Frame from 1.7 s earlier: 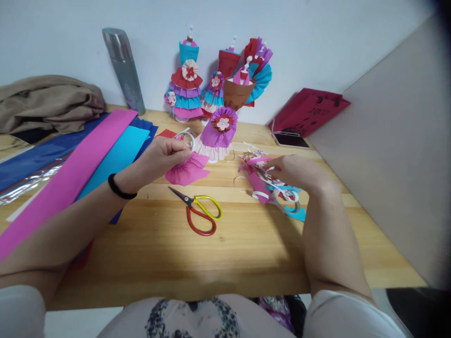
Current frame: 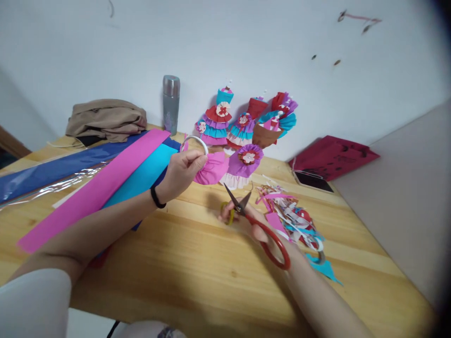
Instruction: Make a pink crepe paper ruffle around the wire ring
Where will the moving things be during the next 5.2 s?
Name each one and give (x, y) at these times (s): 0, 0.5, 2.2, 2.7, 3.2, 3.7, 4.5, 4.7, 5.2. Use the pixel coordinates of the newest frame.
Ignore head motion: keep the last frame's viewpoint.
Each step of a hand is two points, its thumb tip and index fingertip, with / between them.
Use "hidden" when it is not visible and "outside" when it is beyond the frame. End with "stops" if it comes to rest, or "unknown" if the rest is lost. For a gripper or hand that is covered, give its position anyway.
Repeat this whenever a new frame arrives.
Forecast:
wire ring with pink crepe paper ruffle: (211, 167) (221, 186) (221, 183) (220, 194) (221, 194) (225, 186) (223, 182) stops
scissors with red and yellow handles: hidden (246, 217) (246, 210) (248, 210) (250, 211) (245, 213) (238, 213) stops
left hand: (205, 156)/(196, 170) (220, 175)/(205, 186) (223, 170)/(204, 188) (211, 176)/(227, 179) (215, 181)/(222, 181) (233, 185)/(215, 182) (235, 183)/(219, 180) (234, 183)/(220, 179) (231, 182)/(219, 180)

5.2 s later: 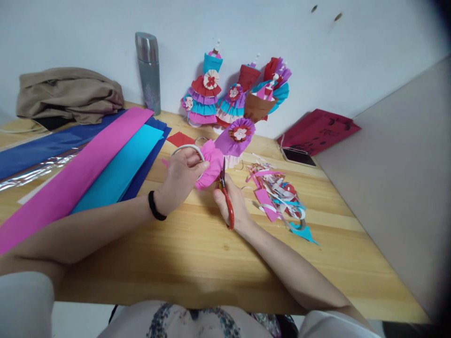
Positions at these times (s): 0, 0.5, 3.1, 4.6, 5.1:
left hand: (221, 161)/(208, 161) (220, 163)/(208, 161) (216, 163)/(211, 159) (222, 170)/(211, 170) unknown
right hand: (212, 189)/(210, 184) (214, 188)/(212, 188) (221, 188)/(212, 189) unknown

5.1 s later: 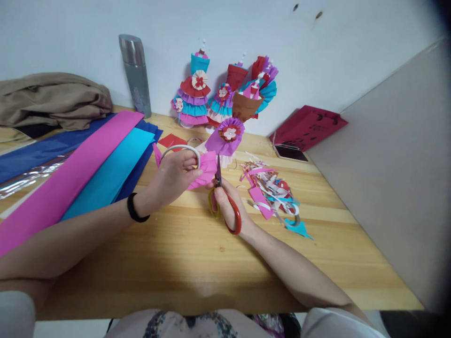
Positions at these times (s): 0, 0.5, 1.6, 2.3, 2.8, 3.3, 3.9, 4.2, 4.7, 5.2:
wire ring with pink crepe paper ruffle: (204, 168) (204, 168) (199, 158) (189, 164) (196, 165) (206, 164) (205, 163) (199, 157) (188, 149) (190, 142)
scissors with red and yellow handles: hidden (222, 194) (224, 193) (207, 222) (203, 215) stops

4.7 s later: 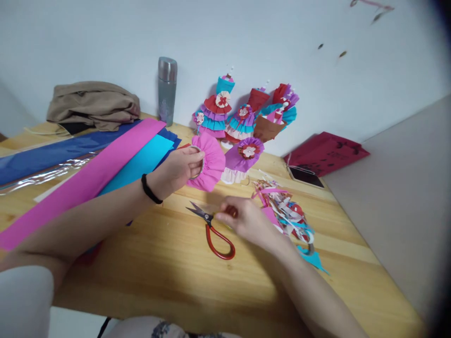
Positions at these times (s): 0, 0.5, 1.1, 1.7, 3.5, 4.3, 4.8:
scissors with red and yellow handles: (215, 228) (213, 227) (249, 219) (242, 199) (234, 202) stops
left hand: (208, 155)/(198, 155) (215, 159)/(204, 152) (213, 159)/(199, 158) (215, 168)/(204, 164) (224, 172)/(207, 168) (218, 171)/(206, 166) (219, 170)/(206, 164)
right hand: (216, 213)/(222, 215) (226, 243)/(209, 208) (252, 245)/(223, 208) (236, 197)/(224, 190) (228, 199)/(218, 195) (226, 198)/(219, 199) unknown

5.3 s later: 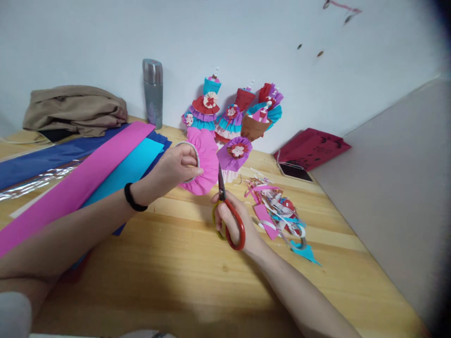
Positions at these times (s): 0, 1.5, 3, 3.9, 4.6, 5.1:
wire ring with pink crepe paper ruffle: (203, 159) (210, 188) (208, 187) (209, 186) (210, 186) (207, 181)
scissors with red and yellow handles: (226, 207) (237, 203) (234, 202) (236, 203) (234, 202) (242, 199)
left hand: (211, 174)/(195, 164) (210, 192)/(202, 182) (209, 191)/(199, 181) (208, 194)/(200, 181) (208, 194)/(200, 183) (207, 189)/(200, 177)
right hand: (217, 202)/(212, 204) (223, 202)/(224, 201) (215, 204)/(224, 199) (221, 201)/(224, 198) (216, 201)/(224, 200) (234, 190)/(229, 194)

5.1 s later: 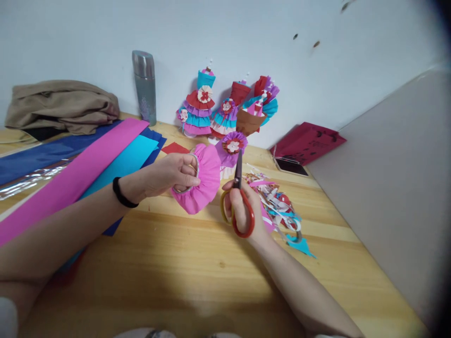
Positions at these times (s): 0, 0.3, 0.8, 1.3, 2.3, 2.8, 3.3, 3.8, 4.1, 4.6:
wire ring with pink crepe paper ruffle: (202, 177) (197, 163) (189, 162) (199, 176) (199, 172) (198, 169) (195, 157) (191, 161) (189, 163) (196, 166)
scissors with red and yellow handles: (237, 195) (231, 197) (225, 202) (225, 203) (224, 204) (224, 204) (225, 202) (212, 217) (203, 226) (202, 238)
left hand: (201, 186)/(194, 175) (199, 167)/(190, 164) (191, 156)/(179, 161) (204, 170)/(190, 173) (209, 173)/(190, 174) (212, 173)/(191, 173) (207, 170)/(189, 171) unknown
right hand: (228, 187)/(224, 191) (230, 188)/(217, 192) (220, 195)/(211, 197) (215, 200)/(213, 201) (211, 202)/(212, 203) (210, 201)/(214, 204) (211, 198)/(214, 203) (197, 217)/(203, 211) (196, 230)/(196, 214) (204, 223)/(199, 209)

